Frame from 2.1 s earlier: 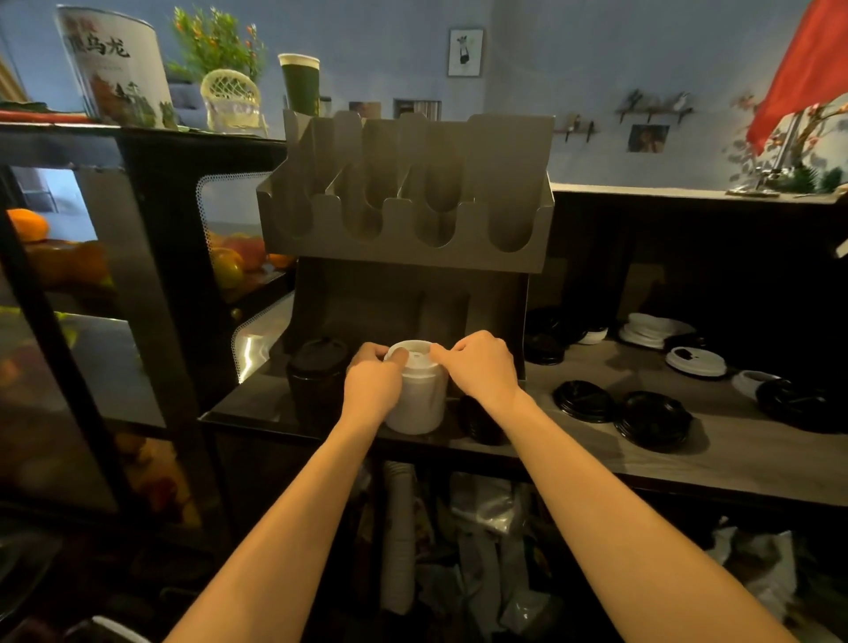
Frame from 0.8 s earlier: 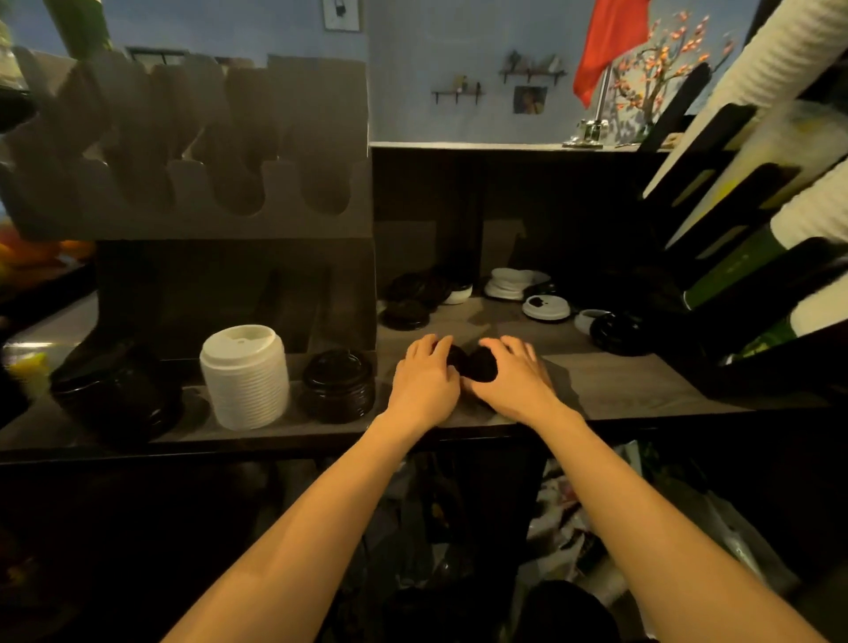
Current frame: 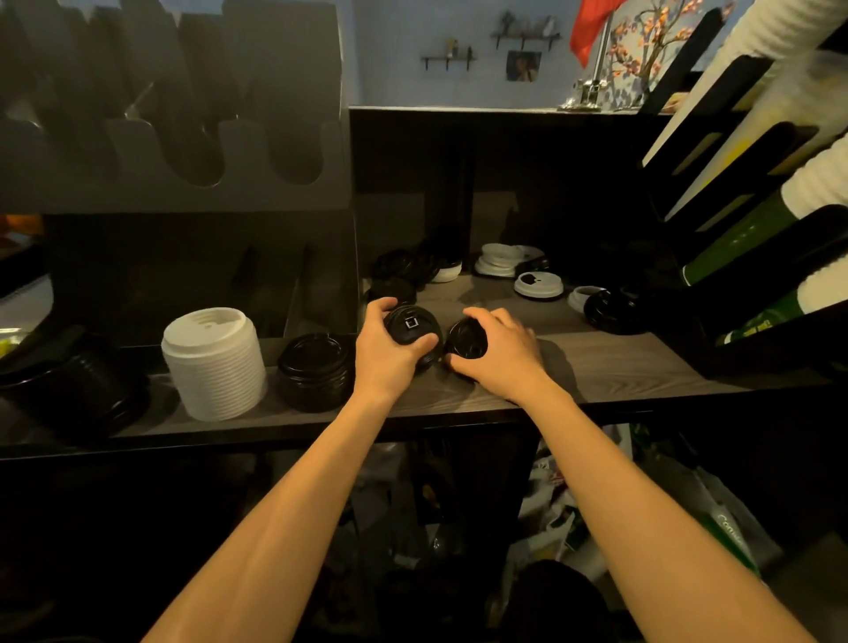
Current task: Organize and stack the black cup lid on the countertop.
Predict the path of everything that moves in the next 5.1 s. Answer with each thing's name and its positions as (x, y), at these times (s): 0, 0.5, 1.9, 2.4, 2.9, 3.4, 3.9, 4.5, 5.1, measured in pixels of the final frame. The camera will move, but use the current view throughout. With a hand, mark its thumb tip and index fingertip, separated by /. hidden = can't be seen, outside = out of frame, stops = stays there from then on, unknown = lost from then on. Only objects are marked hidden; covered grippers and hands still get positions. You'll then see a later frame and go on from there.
black cup lid: (412, 327) (397, 320) (329, 350) (310, 348) (310, 348) (310, 348) (310, 348) hidden hidden
black cup lid: (468, 338) (441, 353) (441, 353) (456, 347) (452, 333) (466, 327) (392, 324) (292, 340) (299, 359)
left hand: (435, 335)/(400, 299) (405, 319)/(382, 283) (323, 340)/(329, 331) (448, 353)/(438, 321) (416, 333)/(401, 314) (423, 345)/(406, 320) (393, 320)/(380, 279) (321, 339)/(301, 302) (320, 359)/(322, 332)
right hand: (445, 354)/(464, 307) (398, 354)/(418, 291) (331, 370)/(349, 312) (445, 365)/(463, 314) (437, 360)/(457, 292) (443, 340)/(475, 301) (416, 303)/(420, 302) (337, 311)/(353, 349) (328, 334)/(329, 333)

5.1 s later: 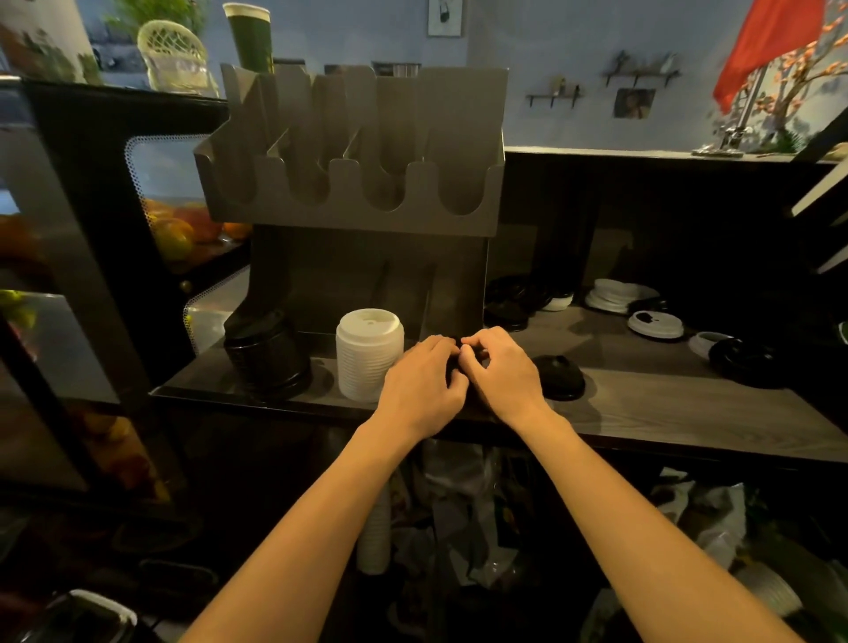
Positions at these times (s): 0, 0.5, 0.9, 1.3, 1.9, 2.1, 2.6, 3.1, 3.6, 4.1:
black cup lid: (458, 358) (439, 343) (290, 334) (246, 315) (260, 333) (260, 333) hidden hidden hidden hidden
stack of black cup lids: (268, 354) (268, 354) (268, 354) (265, 356) (274, 363) (273, 364) (275, 355) (271, 352) (271, 355) (263, 311)
left hand: (458, 363)/(459, 340) (430, 349)/(429, 323) (315, 355)/(274, 313) (302, 377)/(199, 331) (305, 383)/(257, 378) (302, 382)/(256, 369) (307, 375)/(253, 364) (304, 377)/(238, 354) (302, 377)/(239, 354) (295, 341)/(238, 306)
right hand: (464, 343)/(462, 343) (451, 314)/(452, 308) (304, 327)/(304, 303) (251, 321)/(256, 285) (254, 340)/(276, 322) (254, 333)/(278, 320) (265, 366)/(263, 299) (268, 373)/(254, 296) (253, 370)/(254, 291) (251, 332)/(280, 255)

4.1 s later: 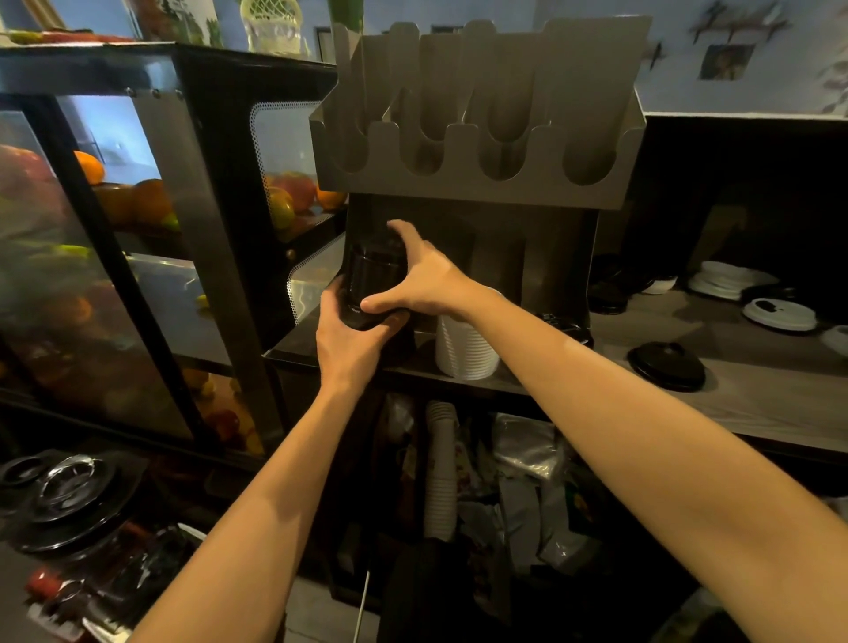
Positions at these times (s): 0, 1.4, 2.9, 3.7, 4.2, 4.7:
stack of black cup lids: (374, 281) (320, 312) (347, 294) (347, 284) (361, 288) (365, 294)
left hand: (405, 313)/(349, 275) (308, 298)/(313, 294) (314, 301)/(340, 294) (304, 283)/(369, 284) (326, 283)/(401, 294) (328, 287)/(404, 300)
right hand: (366, 301)/(390, 225) (371, 365)/(381, 328) (387, 299)/(373, 296) (358, 318)/(365, 279) (373, 326)/(381, 303) (374, 335)/(383, 324)

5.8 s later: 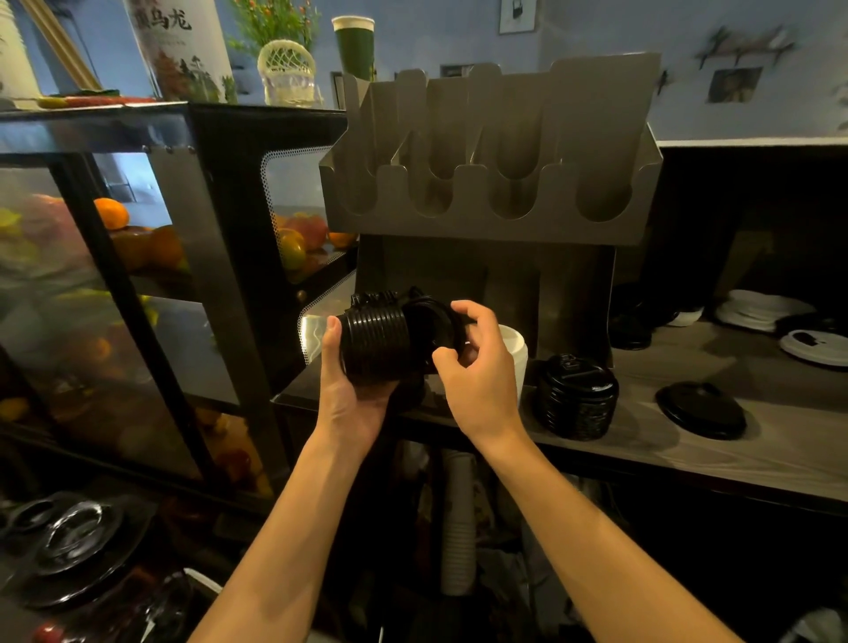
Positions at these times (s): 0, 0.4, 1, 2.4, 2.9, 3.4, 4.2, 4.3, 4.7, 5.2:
stack of black cup lids: (375, 341) (364, 342) (353, 344) (397, 365) (396, 365) (385, 368) stops
black cup lid: (435, 331) (441, 331) (404, 360) (411, 434) (412, 434) (508, 354) (625, 366) (628, 365) (623, 353) (595, 365)
left hand: (342, 320)/(370, 320) (331, 322)/(351, 320) (365, 308)/(321, 319) (383, 337)/(366, 340) (381, 335)/(366, 337) (479, 330)/(478, 330) (601, 360)/(603, 322) (605, 350)/(614, 317) (605, 349)/(597, 312) (621, 389)/(584, 337)
right hand: (441, 348)/(451, 304) (472, 334)/(470, 296) (399, 331)/(411, 346) (393, 384)/(427, 333) (391, 379)/(419, 325) (531, 299)/(509, 298) (636, 351)/(641, 334) (629, 353)/(632, 318) (628, 342)/(635, 316) (599, 343)/(615, 350)

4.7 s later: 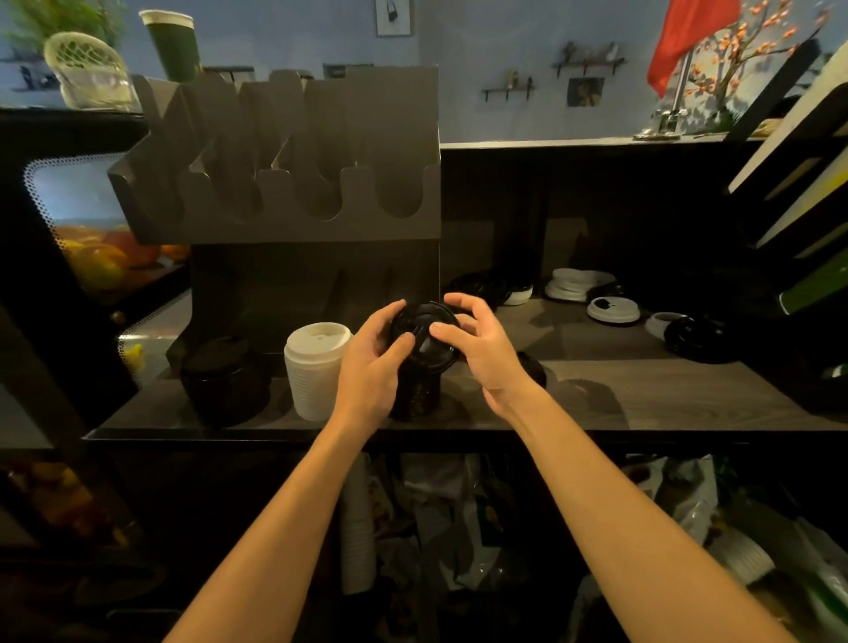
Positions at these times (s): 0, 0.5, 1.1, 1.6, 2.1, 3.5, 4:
black cup lid: (531, 370) (531, 370) (531, 370) (531, 370) (531, 370) (505, 339) (394, 319)
black cup lid: (425, 335) (410, 350) (411, 359) (409, 357) (424, 364) (397, 361) (397, 361)
left hand: (410, 334)/(404, 301) (430, 367)/(397, 325) (426, 372)/(404, 349) (408, 371)/(387, 343) (407, 372)/(420, 348) (504, 337)/(488, 310) (374, 315)/(361, 287)
right hand: (429, 325)/(439, 301) (416, 328)/(433, 333) (420, 339)/(423, 335) (413, 352)/(416, 333) (433, 352)/(438, 329) (495, 370)/(526, 314) (376, 344)/(413, 286)

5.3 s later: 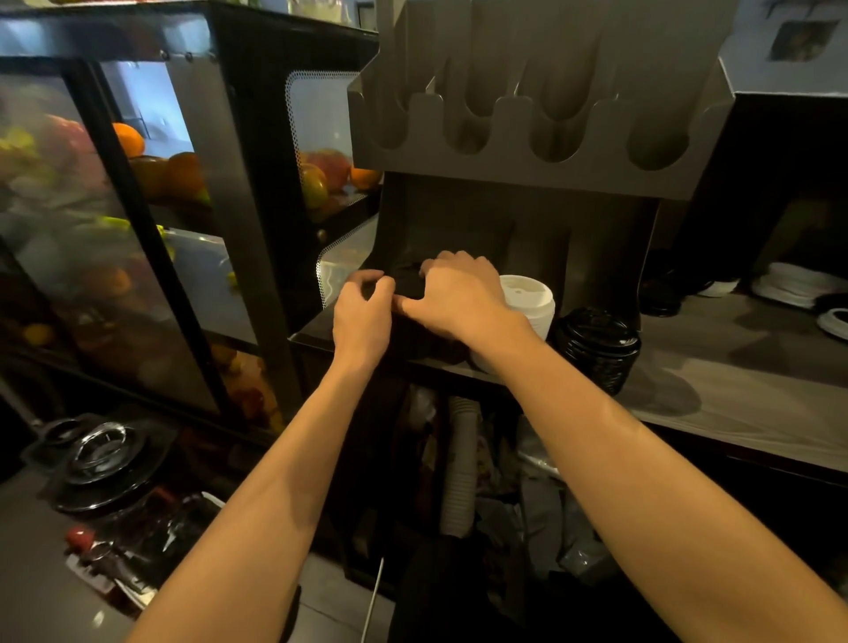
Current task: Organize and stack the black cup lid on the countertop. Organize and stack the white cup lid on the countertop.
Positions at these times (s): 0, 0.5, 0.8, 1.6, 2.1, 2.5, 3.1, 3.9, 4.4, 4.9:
black cup lid: (408, 285) (407, 282) (405, 283) (409, 279) (407, 284) (408, 278) (414, 290) (457, 298) hidden hidden
left hand: (385, 277)/(382, 270) (386, 274)/(389, 275) (390, 275)/(396, 276) (385, 269)/(386, 272) (386, 263)/(387, 271) (384, 262)/(398, 274) (391, 275)/(389, 262) (777, 284)/(787, 277) (836, 334)/(812, 315) (752, 288)/(724, 250)
right hand: (391, 290)/(423, 275) (389, 291)/(423, 279) (389, 306)/(420, 274) (391, 293)/(424, 274) (397, 306)/(427, 274) (393, 292)/(425, 271) (404, 302)/(421, 275) (799, 300)/(785, 297) outside (778, 301)/(810, 264)

